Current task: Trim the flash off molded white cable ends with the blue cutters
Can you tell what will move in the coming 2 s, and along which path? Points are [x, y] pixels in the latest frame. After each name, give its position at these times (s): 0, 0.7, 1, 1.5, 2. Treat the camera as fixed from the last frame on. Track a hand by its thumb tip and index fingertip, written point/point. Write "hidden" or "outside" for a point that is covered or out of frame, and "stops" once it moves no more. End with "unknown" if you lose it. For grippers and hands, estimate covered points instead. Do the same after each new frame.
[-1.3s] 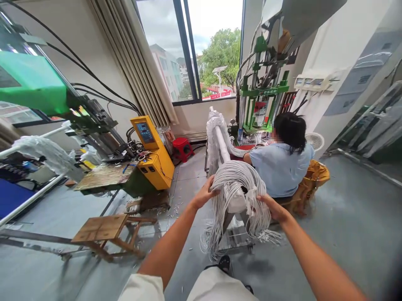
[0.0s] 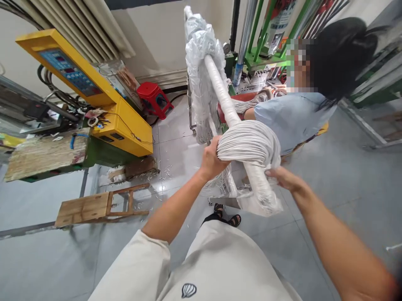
bundle of white cables: [250, 144] [259, 156] [278, 167] [285, 178] [271, 170]
left hand: [231, 153]/[227, 137] [223, 199]/[220, 189] [299, 230]/[291, 210] [304, 191]/[283, 183] [288, 195]/[275, 192]
right hand: [268, 172]/[262, 164] [291, 202]/[277, 192] [301, 204]/[286, 194] [301, 192]/[294, 186] [303, 209]/[289, 198]

